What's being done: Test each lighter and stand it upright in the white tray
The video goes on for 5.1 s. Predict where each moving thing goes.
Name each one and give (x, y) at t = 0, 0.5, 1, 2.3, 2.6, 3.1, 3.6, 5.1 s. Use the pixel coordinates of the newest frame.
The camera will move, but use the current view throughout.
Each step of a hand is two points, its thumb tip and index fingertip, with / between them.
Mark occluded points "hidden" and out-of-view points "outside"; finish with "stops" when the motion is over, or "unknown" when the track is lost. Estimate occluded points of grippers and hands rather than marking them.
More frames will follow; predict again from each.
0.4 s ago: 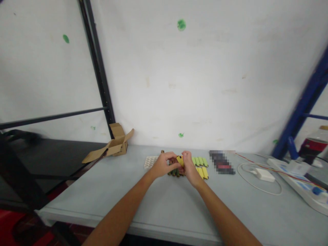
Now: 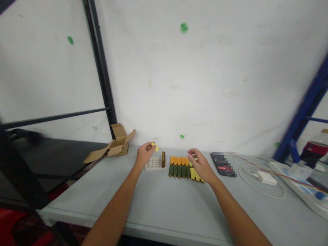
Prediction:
yellow lighter: (155, 147) (160, 155) stops
yellow lighter: (207, 175) (207, 175) (207, 175) (208, 162) (210, 160) (206, 163) (201, 166) (159, 157)
left hand: (157, 147)/(156, 148) (161, 154)/(159, 157) (161, 155)/(159, 157) (157, 151)/(159, 153) (155, 150)/(157, 153) (155, 150)/(158, 154) (152, 145)/(155, 148) (162, 156)/(160, 156)
right hand: (188, 156)/(188, 154) (201, 163)/(201, 165) (203, 163)/(203, 165) (208, 165)/(208, 168) (207, 158)/(208, 163) unknown

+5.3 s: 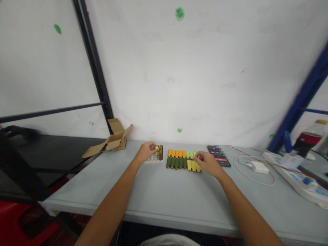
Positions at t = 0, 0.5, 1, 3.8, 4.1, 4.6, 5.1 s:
yellow lighter: (198, 167) (198, 167) (201, 171) (195, 158) (188, 156) (154, 143) (156, 150)
left hand: (159, 150)/(157, 149) (159, 151)/(157, 150) (154, 153)/(155, 148) (153, 143)/(153, 143) (176, 155)/(176, 151) (155, 143)/(152, 145) (158, 151)/(154, 154)
right hand: (195, 158)/(196, 161) (201, 165)/(195, 163) (204, 175)/(197, 172) (197, 149)/(195, 162) (184, 161)/(190, 152) (188, 159)/(188, 153) (196, 159)/(194, 160)

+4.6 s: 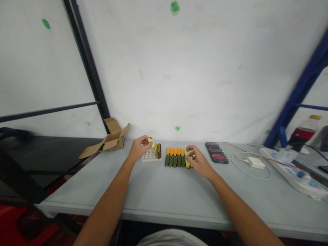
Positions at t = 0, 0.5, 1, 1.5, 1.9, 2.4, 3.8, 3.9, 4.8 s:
yellow lighter: (152, 142) (154, 149) (155, 149) (156, 149) stops
yellow lighter: (192, 162) (192, 162) (192, 162) (192, 162) (192, 163) (199, 161) (203, 151) (201, 150) (200, 153)
left hand: (153, 142)/(150, 144) (156, 150)/(152, 152) (158, 151)/(153, 153) (156, 153)/(153, 155) (151, 147)/(150, 151) stops
right hand: (186, 157)/(186, 150) (195, 157)/(193, 157) (197, 156)/(193, 156) (199, 160)/(193, 156) (201, 167)/(189, 163) (196, 162)/(197, 164) (202, 145)/(202, 145) (201, 145)/(200, 148) (200, 149)/(200, 147)

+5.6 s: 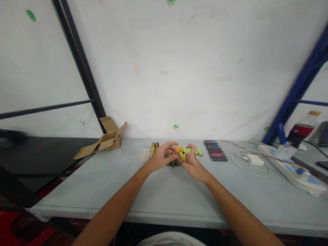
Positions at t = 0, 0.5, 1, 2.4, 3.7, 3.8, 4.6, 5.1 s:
yellow lighter: (182, 156) (148, 146) (152, 150) stops
yellow lighter: (187, 161) (187, 161) (187, 162) (196, 146) (198, 153) (195, 153) (180, 158) (149, 149)
left hand: (178, 155)/(179, 147) (150, 145)/(145, 144) (155, 151)/(150, 150) (149, 147)/(146, 151) (146, 144)/(143, 149) (146, 144)/(144, 149) (175, 160)/(176, 154) (151, 148)/(146, 149)
right hand: (180, 163)/(184, 151) (190, 150)/(190, 154) (196, 164)/(184, 163) (194, 146)/(194, 148) (196, 148)/(197, 146) unknown

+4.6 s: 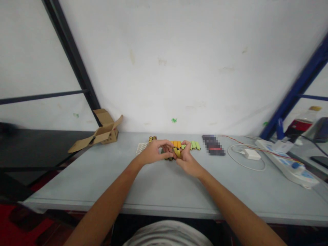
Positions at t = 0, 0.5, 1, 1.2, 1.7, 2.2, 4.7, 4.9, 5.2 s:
yellow lighter: (177, 152) (146, 143) (150, 147) stops
dark green lighter: (179, 154) (179, 154) (179, 154) (179, 154) (183, 157) (189, 140) (194, 148) (193, 148) (186, 150)
left hand: (173, 154)/(173, 148) (148, 141)/(143, 143) (153, 147)/(147, 149) (154, 149)/(147, 150) (145, 145)/(145, 141) (142, 140)/(141, 137) (147, 143)/(147, 143) (144, 136)/(144, 135) (165, 142)/(166, 141)
right hand: (174, 160)/(178, 147) (184, 151)/(183, 150) (184, 153)/(182, 154) (188, 155)/(179, 153) (186, 159)/(182, 157) (189, 141)/(186, 143) (192, 141)/(192, 151) (193, 138)/(191, 152) (190, 141)/(184, 146)

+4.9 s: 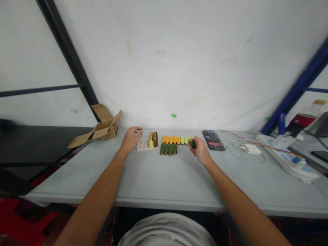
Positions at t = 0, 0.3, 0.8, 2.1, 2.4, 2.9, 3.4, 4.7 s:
dark green lighter: (193, 143) (186, 146) (144, 125) (147, 137) stops
dark green lighter: (175, 148) (175, 148) (175, 148) (181, 153) (184, 139) (190, 145) hidden (174, 148)
left hand: (143, 132)/(143, 131) (165, 138)/(165, 137) (143, 124)/(142, 123) (150, 135)/(150, 135) (150, 136)/(151, 135) (149, 137)/(152, 135) (145, 135)/(146, 133) (176, 149)/(178, 147)
right hand: (193, 134)/(191, 148) (190, 137)/(184, 141) (181, 146)/(179, 142) (181, 155)/(180, 153) (184, 140)/(181, 142) (189, 135)/(189, 146) unknown

